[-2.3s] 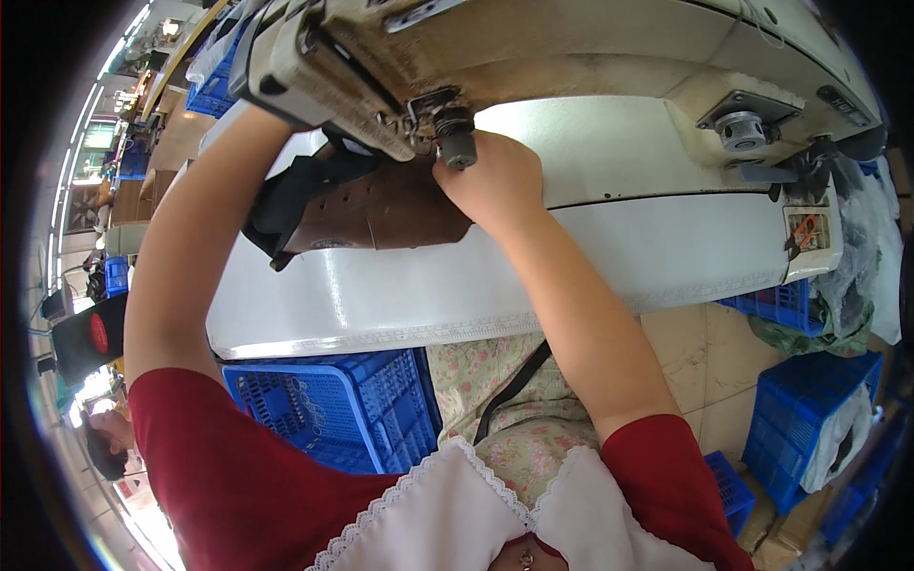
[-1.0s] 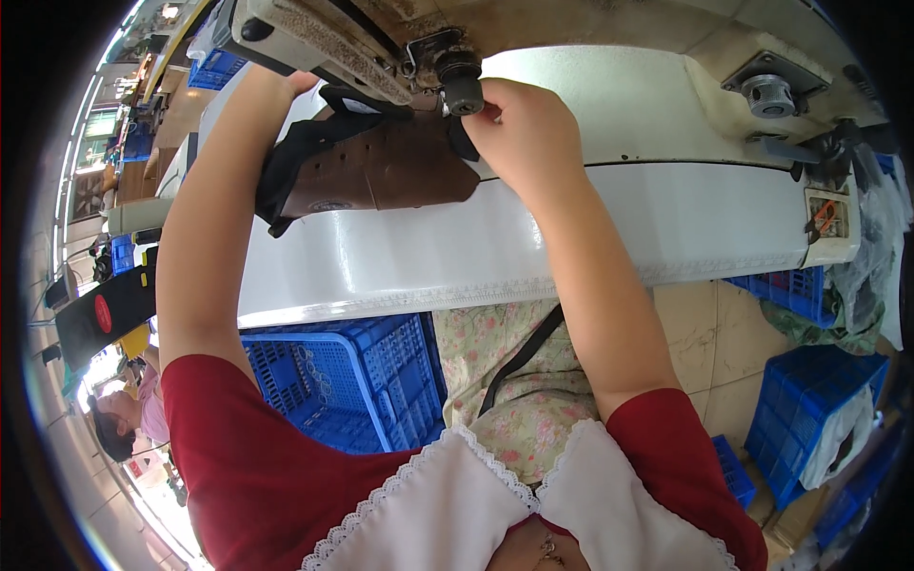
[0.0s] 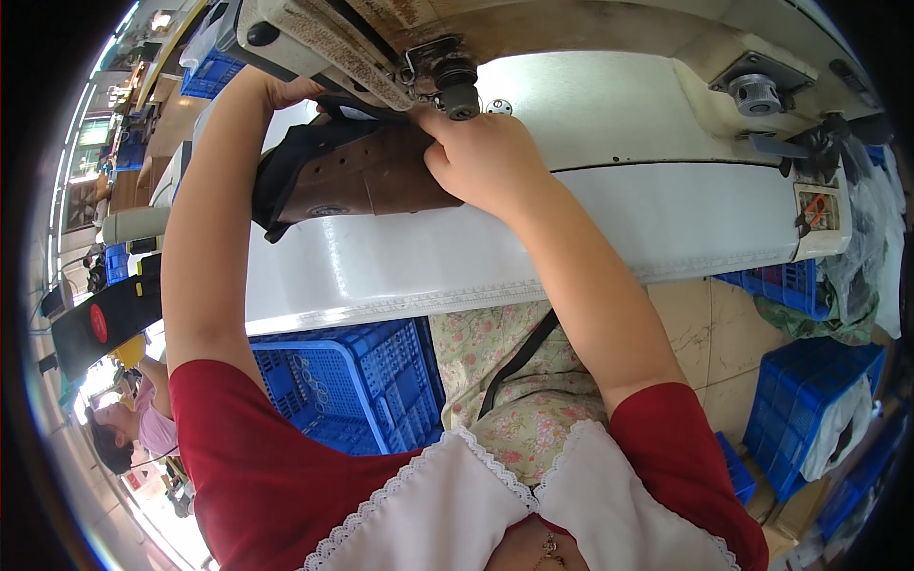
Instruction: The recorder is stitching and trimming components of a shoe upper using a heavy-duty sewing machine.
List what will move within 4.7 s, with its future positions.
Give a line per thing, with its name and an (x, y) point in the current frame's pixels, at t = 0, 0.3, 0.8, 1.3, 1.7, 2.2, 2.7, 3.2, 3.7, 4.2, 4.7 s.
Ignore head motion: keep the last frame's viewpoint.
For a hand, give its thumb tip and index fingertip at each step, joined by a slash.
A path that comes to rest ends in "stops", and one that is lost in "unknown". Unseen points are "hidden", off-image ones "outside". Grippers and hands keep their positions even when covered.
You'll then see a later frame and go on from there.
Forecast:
brown leather shoe upper with black lining: (364, 164) (364, 165) (362, 169) (356, 170) (335, 164) (356, 186) (356, 192) (352, 193) (351, 185) (344, 185) (342, 168)
left hand: (335, 71)/(333, 55) (362, 43)/(358, 27) (365, 40)/(359, 21) (237, 79)/(237, 66) (415, 208)/(427, 153) (438, 226)/(445, 182) (439, 222)/(440, 179) (434, 224)/(441, 184) (429, 222)/(437, 184) (420, 222)/(432, 185) (409, 219)/(424, 184)
right hand: (443, 144)/(417, 115) (455, 143)/(440, 133) (457, 153)/(467, 161) (485, 117)/(484, 113) (465, 141)/(468, 134) (482, 173)/(486, 162) (478, 168)/(476, 154) (479, 177)/(477, 162) (477, 180)/(474, 161) unknown

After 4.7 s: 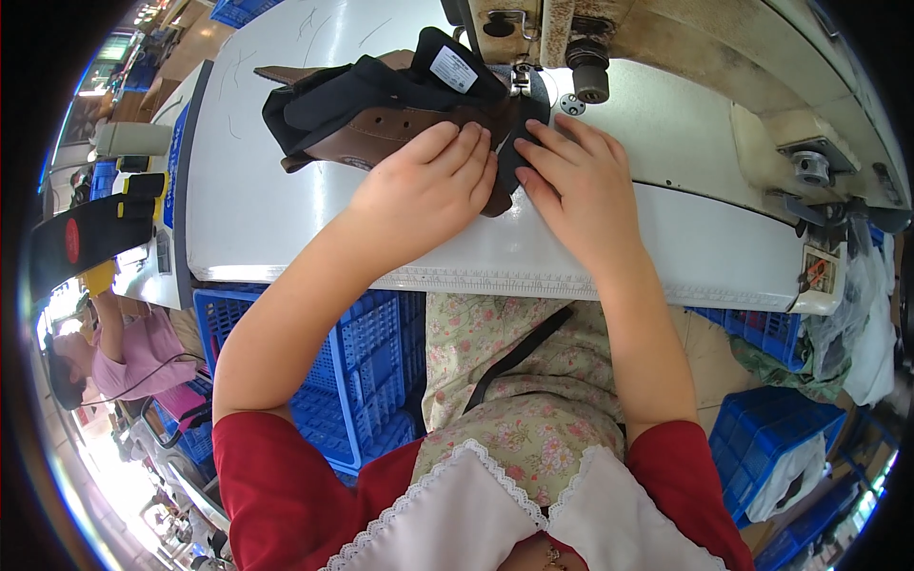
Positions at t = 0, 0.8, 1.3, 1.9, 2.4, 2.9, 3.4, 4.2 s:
brown leather shoe upper with black lining: (397, 114) (397, 112) (397, 109) (399, 105) (398, 101) (401, 106) (401, 106) (396, 85)
left hand: (457, 186)/(483, 154) (458, 188)/(477, 155) (456, 185)/(483, 156) (456, 185)/(482, 153) (456, 179)/(482, 147) (468, 179)/(491, 148) (478, 176)/(505, 144) (446, 148)/(474, 110)
right hand: (527, 171)/(526, 145) (524, 173)/(523, 147) (528, 175)/(526, 148) (529, 173)/(527, 147) (521, 172)/(530, 139) (530, 164)/(535, 131) (537, 156)/(536, 127) (531, 159)/(535, 136)

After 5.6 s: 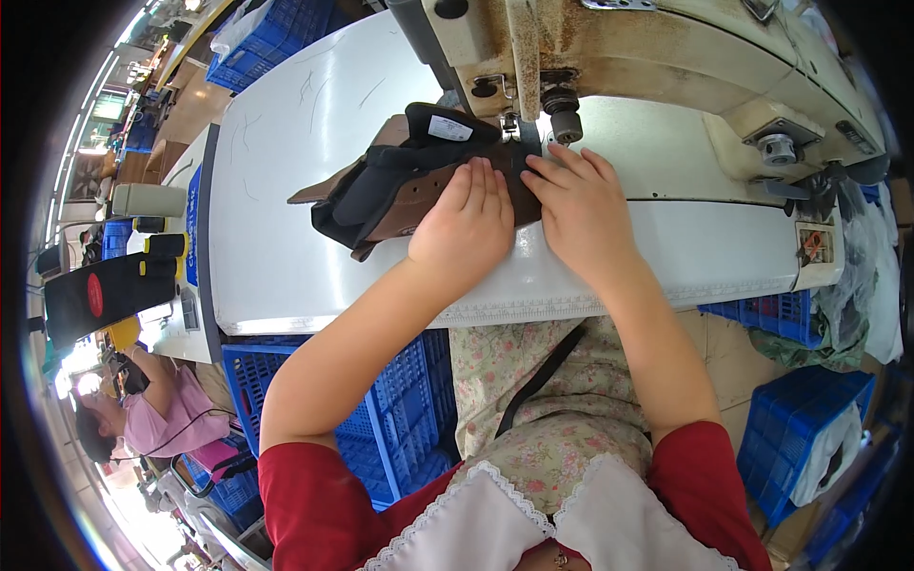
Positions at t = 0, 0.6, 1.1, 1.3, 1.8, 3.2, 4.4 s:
brown leather shoe upper with black lining: (417, 183) (419, 177) (420, 181) (424, 179) (424, 170) (412, 147) (399, 123)
left hand: (486, 217)/(491, 176) (498, 206)/(497, 167) (503, 211)/(504, 189) (502, 213)/(505, 190) (504, 202)/(507, 172) (487, 186)/(497, 155) (470, 169)/(492, 141)
right hand: (546, 198)/(530, 176) (558, 182)/(536, 161) (559, 180)/(535, 158) (560, 179)/(535, 160) (569, 161)/(537, 143) (573, 145)/(534, 140) (569, 147)/(527, 136)

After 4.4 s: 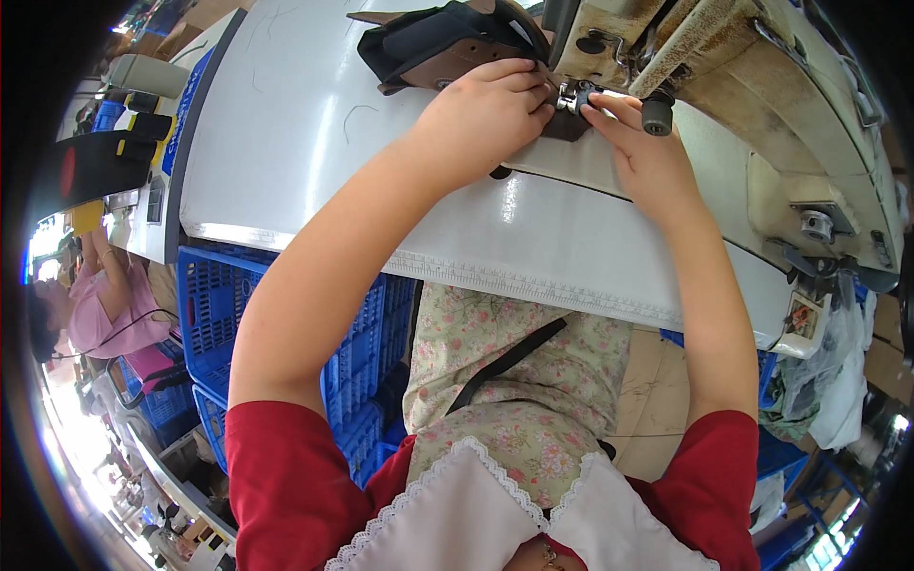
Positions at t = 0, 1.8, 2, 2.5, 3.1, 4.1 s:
brown leather shoe upper with black lining: (457, 51) (462, 58) (462, 54) (483, 45) (484, 41) (485, 34)
left hand: (516, 123)/(548, 104) (525, 161)/(562, 129) (524, 156)/(565, 124) (512, 147)/(564, 125) (512, 143)/(552, 126) unknown

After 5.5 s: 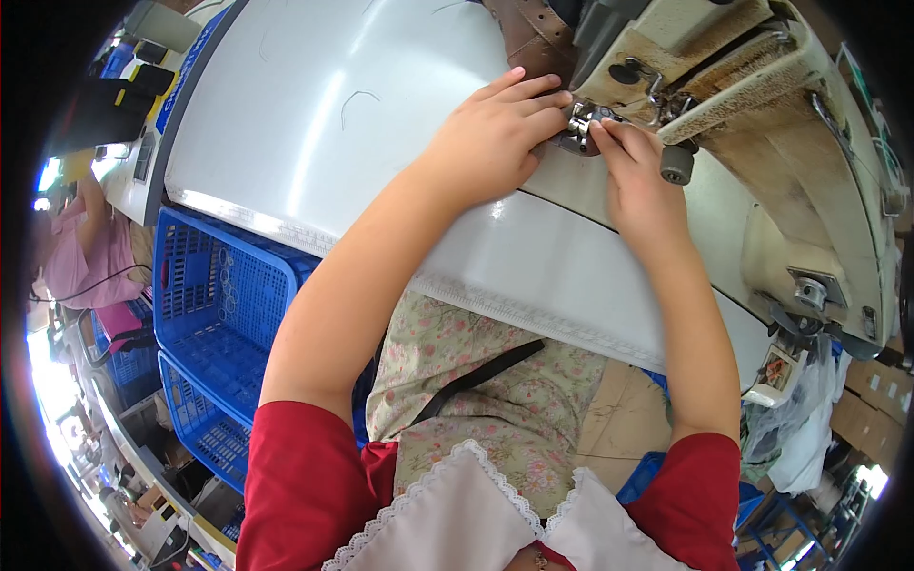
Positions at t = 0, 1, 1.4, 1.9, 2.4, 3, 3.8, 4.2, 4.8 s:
brown leather shoe upper with black lining: (540, 31) (534, 13) (533, 14) (526, 9) (545, 104) (533, 102) (463, 34) (454, 35) (441, 32)
left hand: (532, 135)/(562, 121) (532, 144)/(563, 126) (534, 141)/(561, 127) (527, 132)/(567, 122) (510, 84)/(551, 82) (518, 87)/(543, 86) (495, 104)/(546, 79) (506, 109)/(549, 78) (500, 107)/(556, 91)
right hand: (613, 159)/(598, 129) (604, 148)/(606, 143) (606, 147)/(604, 139) (626, 185)/(613, 157) (896, 326)/(894, 315) (848, 338)/(850, 338) (884, 314)/(877, 315) (873, 377)/(875, 366) (766, 371)/(770, 355)

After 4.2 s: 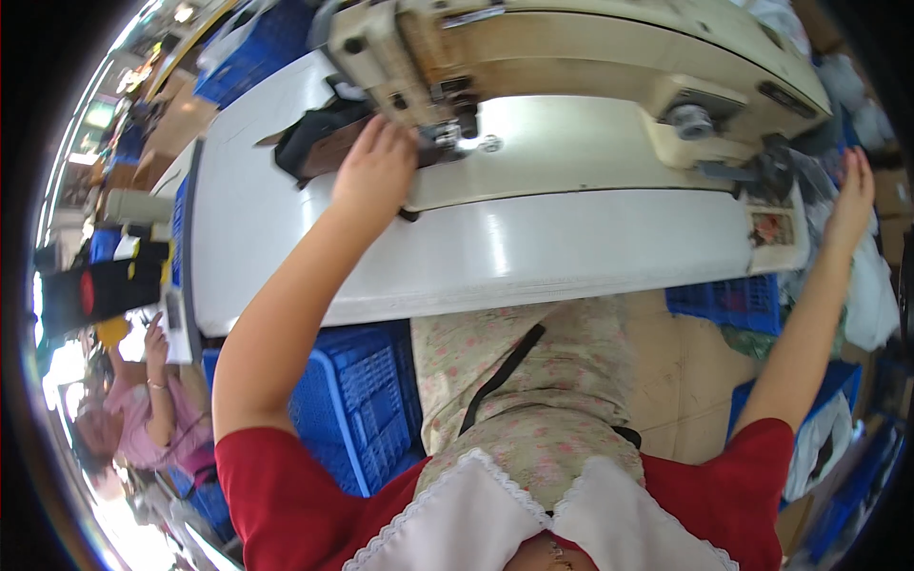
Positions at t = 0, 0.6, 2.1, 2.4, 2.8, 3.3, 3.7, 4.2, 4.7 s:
small thread snips: (768, 228) (753, 226) (460, 156) (457, 156) (452, 157) (450, 154) (451, 156) (455, 154) (468, 172)
left hand: (394, 168)/(408, 130) (386, 170)/(414, 136) (398, 154)/(427, 134) (399, 155)/(430, 137) (396, 162)/(429, 138) (394, 159)/(431, 136) (397, 154)/(432, 135) (395, 158)/(432, 135) (383, 168)/(418, 142)
right hand: (854, 153)/(852, 142) (759, 231)/(753, 215) (458, 168)/(480, 156) (454, 167)/(478, 159) (452, 166)/(474, 159) (448, 162)/(473, 155) (451, 166)/(470, 157) (454, 164)/(475, 155) (472, 185)/(495, 174)

